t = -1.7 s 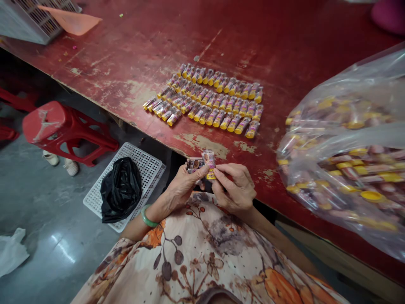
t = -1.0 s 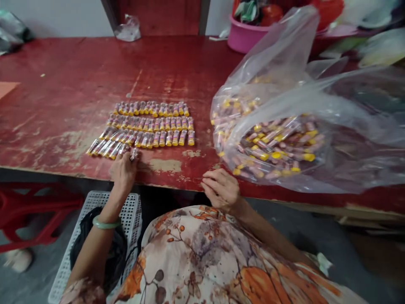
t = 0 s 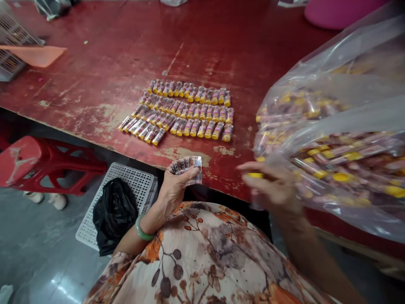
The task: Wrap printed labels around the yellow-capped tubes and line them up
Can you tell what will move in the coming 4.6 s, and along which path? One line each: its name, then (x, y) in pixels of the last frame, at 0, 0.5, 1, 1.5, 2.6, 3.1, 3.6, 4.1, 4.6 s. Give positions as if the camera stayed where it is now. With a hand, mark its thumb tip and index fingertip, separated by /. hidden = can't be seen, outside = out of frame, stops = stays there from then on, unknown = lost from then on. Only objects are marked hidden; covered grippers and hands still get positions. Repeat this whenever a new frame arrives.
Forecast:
stack of printed labels: (186, 166) (189, 168) (189, 167) (192, 166) (187, 172) (195, 176) (197, 177) (191, 174) (170, 150)
yellow-capped tube: (256, 187) (218, 181) (226, 181) (233, 186) (207, 183) (213, 179) (214, 179) (208, 175) (169, 149)
left hand: (199, 169)/(192, 162) (202, 169)/(198, 163) (202, 168)/(193, 164) (203, 165)/(198, 163) (201, 170)/(198, 167) (212, 179)/(207, 174) (213, 180)/(210, 176) (209, 175)/(206, 174) (178, 149)/(174, 156)
right hand: (247, 174)/(241, 168) (206, 174)/(206, 175) (229, 182)/(226, 174) (236, 192)/(240, 184) (218, 197)/(214, 185) (223, 190)/(220, 188) (222, 191)/(218, 188) (218, 188)/(217, 185) (217, 186)/(214, 187)

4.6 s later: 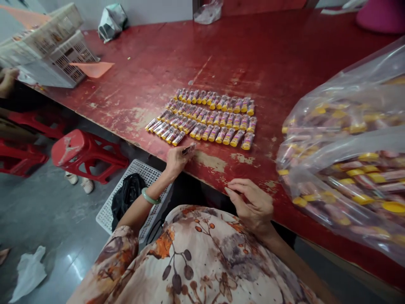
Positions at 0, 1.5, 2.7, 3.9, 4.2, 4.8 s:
stack of printed labels: (188, 150) (207, 166) (206, 168) (205, 170) stops
yellow-capped tube: (187, 149) (183, 140) stops
yellow-capped tube: hidden (309, 191) (250, 194) (232, 199) (231, 193) (231, 195)
left hand: (195, 151)/(191, 157) (218, 169)/(212, 164) (220, 168)/(213, 164) (219, 167)/(215, 167) (218, 168)/(214, 170) (217, 169)/(214, 171)
right hand: (230, 189)/(227, 189) (299, 186)/(302, 179) (253, 198)/(259, 185) (234, 208)/(238, 212) (231, 202)/(232, 206) (232, 204)/(236, 207)

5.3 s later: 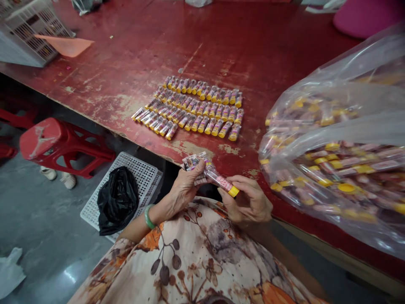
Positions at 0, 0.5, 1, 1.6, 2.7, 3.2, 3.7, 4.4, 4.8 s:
stack of printed labels: (194, 162) (192, 162) (192, 160) (191, 163) (192, 164) (191, 164) (195, 168) (193, 166) (180, 161)
yellow-capped tube: (222, 182) (223, 180) (223, 179) (230, 181) (218, 182) (209, 170) (212, 171) (207, 168) (192, 161)
left hand: (206, 160)/(203, 162) (202, 158)/(200, 159) (202, 161)/(200, 161) (203, 161)/(200, 158) (208, 168)/(204, 166) (206, 167)/(203, 164) (213, 177)/(211, 174) (210, 173)/(209, 172) (194, 164)/(193, 165)
right hand: (221, 190)/(233, 183) (220, 187)/(231, 182) (222, 185)/(233, 180) (229, 186)/(239, 181) (215, 190)/(227, 188) (220, 182)/(216, 173) (221, 183)/(221, 181) (211, 180)/(213, 149) (194, 172)/(191, 149)

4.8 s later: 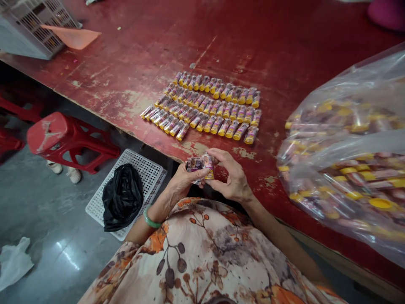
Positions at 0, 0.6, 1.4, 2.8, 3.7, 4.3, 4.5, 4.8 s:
stack of printed labels: (194, 165) (181, 157) (179, 155) (175, 143) (197, 162) (255, 162) (272, 164) (276, 169)
yellow-capped tube: (208, 166) (193, 159) (191, 159) (188, 133) (193, 127) stops
yellow-capped tube: hidden hidden hidden hidden hidden outside (381, 226) (320, 206)
left hand: (211, 170)/(208, 170) (193, 161)/(192, 162) (192, 158)/(189, 163) (184, 143)/(179, 136) (206, 159)/(206, 157) (274, 173)/(263, 163) (295, 181)/(278, 165) (298, 181)/(281, 169)
right hand: (209, 178)/(208, 153) (194, 169)/(190, 147) (194, 169)/(190, 148) (189, 141)/(186, 135) (366, 170)/(356, 162) outside (398, 217)/(383, 198) (302, 187)/(300, 186)

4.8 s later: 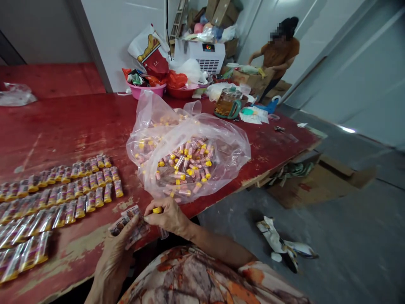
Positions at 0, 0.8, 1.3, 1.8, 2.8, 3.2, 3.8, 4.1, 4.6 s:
stack of printed labels: (127, 223) (119, 222) (109, 225) (108, 227) (100, 235) (105, 248) (99, 254) (99, 256) (95, 259)
yellow-capped tube: (161, 221) (150, 230) (148, 220) (142, 227) (124, 237) (123, 234) (117, 239) stops
left hand: (142, 219)/(135, 216) (131, 218)/(126, 215) (120, 221)/(116, 218) (115, 222)/(113, 221) (114, 230)/(116, 227) (124, 243)/(127, 235) (117, 248)/(122, 237) (116, 252)/(124, 237) (110, 247)/(120, 243)
right hand: (144, 221)/(144, 221) (141, 226)/(144, 221) (144, 219)/(145, 216) (141, 231)/(139, 224) (136, 246)/(123, 236) (124, 248)/(127, 230) (132, 243)/(117, 246) (132, 245)/(117, 249) (129, 244)/(120, 244)

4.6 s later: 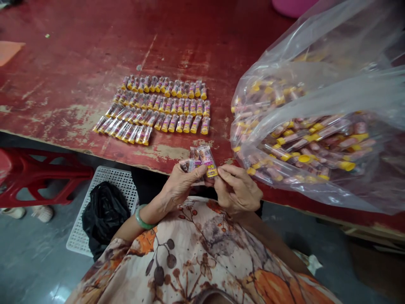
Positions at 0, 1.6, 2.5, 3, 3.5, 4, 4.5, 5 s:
stack of printed labels: (189, 165) (145, 142) (188, 162) (179, 155) (176, 160) (175, 165) (184, 167) (185, 172)
yellow-capped tube: (209, 163) (153, 135) hidden hidden hidden hidden hidden hidden
yellow-capped tube: hidden hidden (217, 158) (218, 181) (209, 176) (202, 172) (206, 170) (206, 170)
left hand: (208, 166)/(208, 168) (161, 138)/(159, 143) (205, 162)/(203, 162) (192, 150)/(184, 157) (193, 153)/(192, 155) (198, 163)/(193, 161) (204, 170)/(201, 163) (207, 176)/(204, 171)
right hand: (217, 175)/(217, 171) (268, 142)/(274, 143) (208, 162)/(212, 152) (216, 183)/(215, 165) (210, 184)/(210, 177) (200, 179)/(201, 174) (218, 185)/(214, 179) (217, 185)/(213, 186)

